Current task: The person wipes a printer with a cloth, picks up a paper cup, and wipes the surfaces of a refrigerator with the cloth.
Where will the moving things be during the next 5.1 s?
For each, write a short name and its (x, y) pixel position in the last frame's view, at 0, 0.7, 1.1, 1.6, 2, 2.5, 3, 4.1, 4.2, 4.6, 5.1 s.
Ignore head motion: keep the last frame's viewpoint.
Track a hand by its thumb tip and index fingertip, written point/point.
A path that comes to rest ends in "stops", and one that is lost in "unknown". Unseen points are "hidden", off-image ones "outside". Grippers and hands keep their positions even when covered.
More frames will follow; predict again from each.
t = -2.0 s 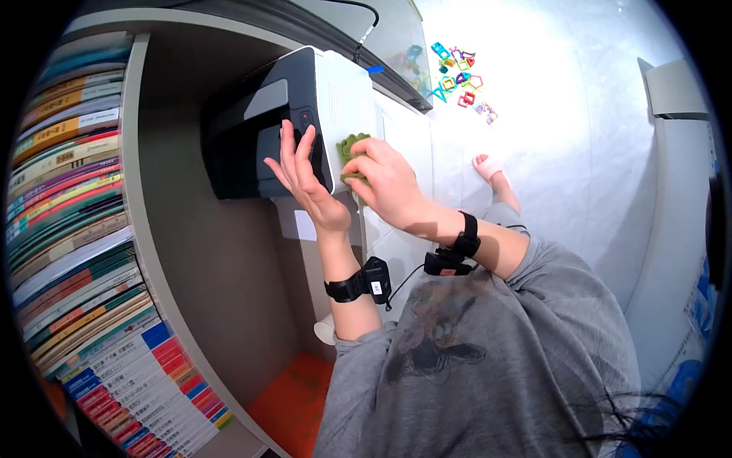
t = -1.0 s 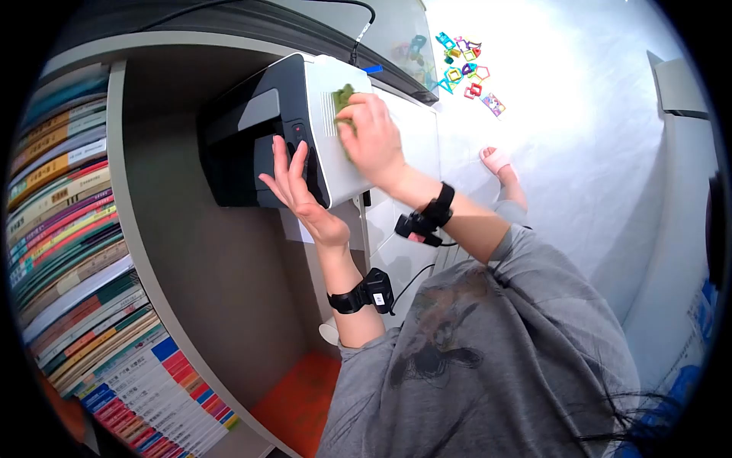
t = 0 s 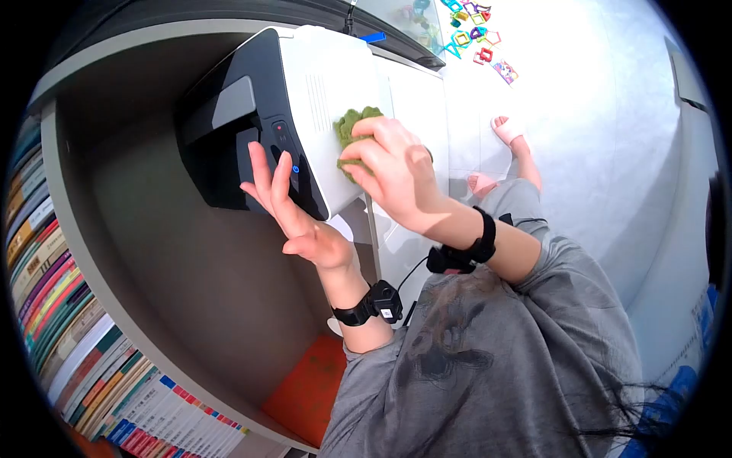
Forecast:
green cloth: (357, 135) (342, 159) (345, 153) (374, 153) (348, 149) (343, 120) (340, 130) (343, 118) (339, 133) (340, 131) (350, 125)
right hand: (351, 166)/(351, 156) (342, 209)/(336, 200) (346, 196)/(338, 188) (370, 188)/(366, 179) (342, 190)/(339, 178) (339, 144)/(342, 134) (337, 150)/(341, 141) (335, 136)/(340, 124) (334, 149)/(339, 140) (336, 155)/(341, 144) (343, 166)/(347, 155)

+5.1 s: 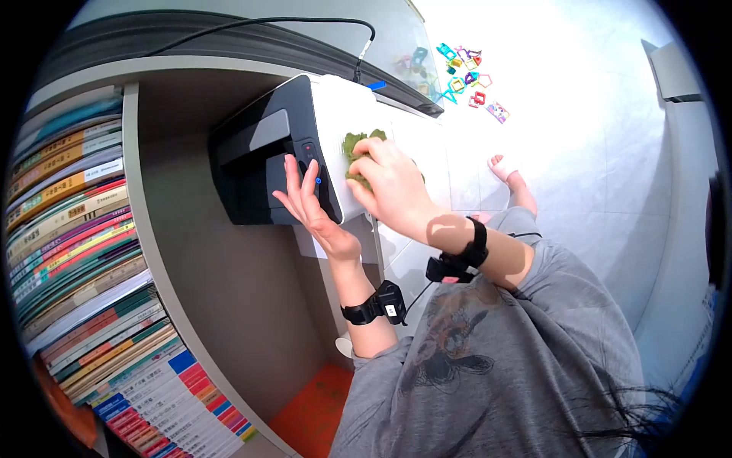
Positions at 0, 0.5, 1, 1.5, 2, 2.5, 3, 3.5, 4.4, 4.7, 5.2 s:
green cloth: (359, 150) (355, 145) (351, 145) (354, 134) (363, 148) (342, 155) (399, 195) (364, 156) (340, 127) (340, 92) (381, 165)
right hand: (353, 181)/(357, 173) (350, 176)/(348, 171) (350, 175)/(348, 169) (351, 164)/(352, 159) (359, 157)/(360, 154) (333, 152)/(334, 142) (395, 198)/(397, 192) (359, 185)/(360, 178) (333, 160)/(334, 152) (328, 79)/(333, 73) (382, 176)/(377, 165)

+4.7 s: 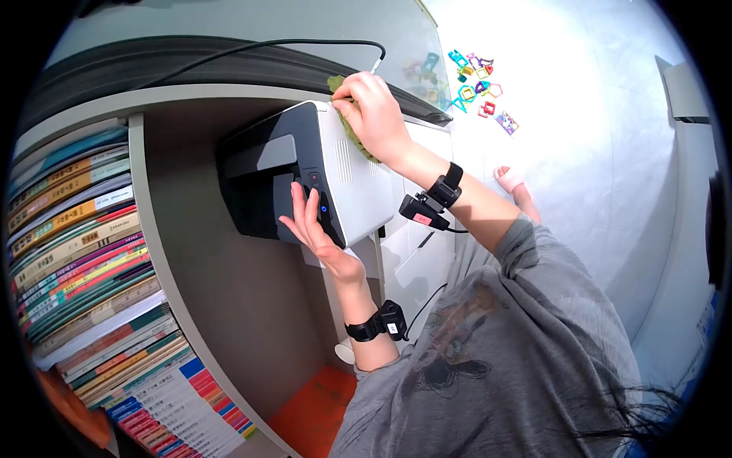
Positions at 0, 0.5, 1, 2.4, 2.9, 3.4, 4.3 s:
green cloth: (347, 118) (385, 188) (372, 175) (418, 247) (373, 242) (381, 251) (396, 288)
white paper cup: (344, 353) (344, 353) (344, 353) (344, 353) (344, 353) (344, 353) (354, 337)
left hand: (317, 248)/(312, 183) (318, 252)/(316, 184) (319, 247)/(313, 183) (309, 309)/(302, 287) (343, 263)/(319, 243) (352, 263)/(329, 241) (362, 328)/(340, 346)
right hand: (335, 104)/(340, 98) (387, 198)/(382, 189) (373, 189)/(371, 182) (405, 227)/(401, 218) (362, 234)/(358, 227) (379, 258)/(374, 252) (388, 281)/(384, 276)

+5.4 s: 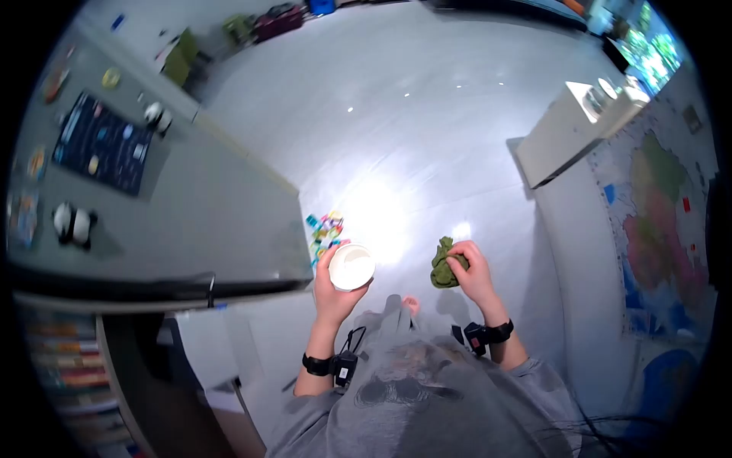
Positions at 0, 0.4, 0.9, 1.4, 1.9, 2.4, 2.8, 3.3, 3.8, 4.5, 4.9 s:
green cloth: (446, 264) (495, 208) (541, 127) (588, 89) (610, 90) (603, 87) (595, 94) (523, 83) (449, 69) (318, 145) (302, 201)
white paper cup: (351, 267) (404, 163) (470, 77) (548, 51) (592, 87) (597, 114) (613, 91) hidden hidden hidden hidden
left hand: (371, 276)/(334, 244) (420, 176)/(396, 138) (477, 87)/(468, 61) (551, 59)/(549, 40) (590, 88)/(598, 82) (594, 112)/(606, 114) (604, 82)/(612, 82) (531, 88)/(534, 90) (446, 82)/(444, 92) (323, 152)/(292, 149) (273, 218)/(264, 199)
right hand: (450, 257)/(452, 251) (500, 200)/(503, 197) (545, 125)/(549, 123) (591, 88)/(593, 89) (613, 92)/(616, 94) (606, 89)/(608, 91) (593, 93)/(595, 97) (517, 79)/(513, 83) (420, 60)/(404, 57) (293, 141)/(301, 177) (274, 199)/(266, 222)

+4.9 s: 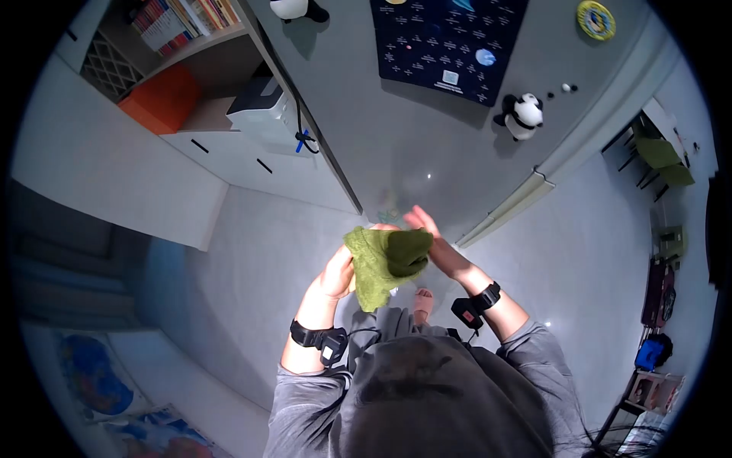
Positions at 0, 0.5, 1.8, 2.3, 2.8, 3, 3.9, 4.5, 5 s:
green cloth: (385, 260) (371, 156) (395, 126) (403, 160) (433, 123) (422, 151) (532, 157) (555, 127) (540, 171)
left hand: (353, 228)/(395, 225) (365, 209)/(364, 164) (327, 195)/(331, 177) (350, 199)/(357, 181) (372, 193)/(383, 176) (394, 193)/(406, 177) (525, 136)/(528, 93) (515, 126)/(514, 73) (514, 121)/(510, 71)
right hand: (418, 231)/(413, 208) (371, 170)/(381, 143) (396, 144)/(379, 128) (401, 174)/(401, 154) (424, 133)/(439, 111) (422, 165)/(417, 141) (526, 171)/(538, 151) (555, 135)/(572, 120) (536, 174)/(551, 162)

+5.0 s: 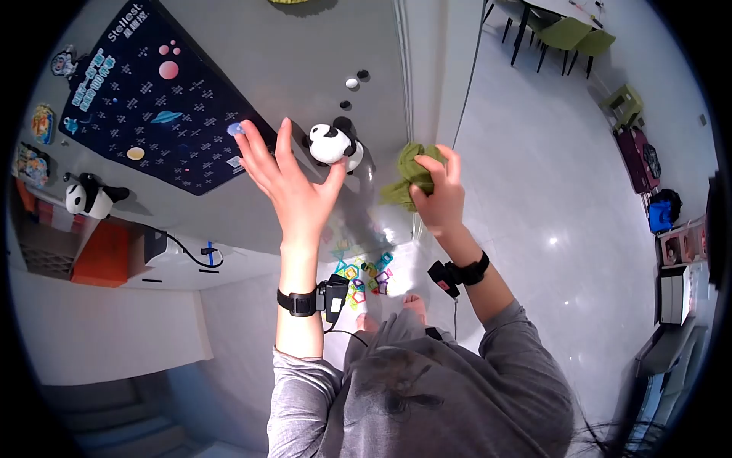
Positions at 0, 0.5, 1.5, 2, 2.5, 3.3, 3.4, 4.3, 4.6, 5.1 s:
green cloth: (413, 175) (406, 167) (394, 166) (306, 90) (331, 76) (357, 101) (356, 104) (355, 102) (315, 140) (313, 133)
left hand: (340, 155)/(289, 115) (341, 158)/(288, 116) (338, 161)/(287, 116) (342, 168)/(275, 128) (337, 173)/(288, 139) (336, 171)/(289, 132) (335, 173)/(290, 134) (333, 176)/(291, 137) (331, 175)/(289, 137) (333, 173)/(295, 139)
right hand: (413, 178)/(420, 157) (403, 171)/(402, 143) (387, 175)/(388, 132) (312, 112)/(289, 89) (335, 83)/(323, 68) (361, 128)/(345, 86) (359, 130)/(340, 86) (360, 130)/(334, 85) (325, 164)/(293, 131) (327, 151)/(297, 121)

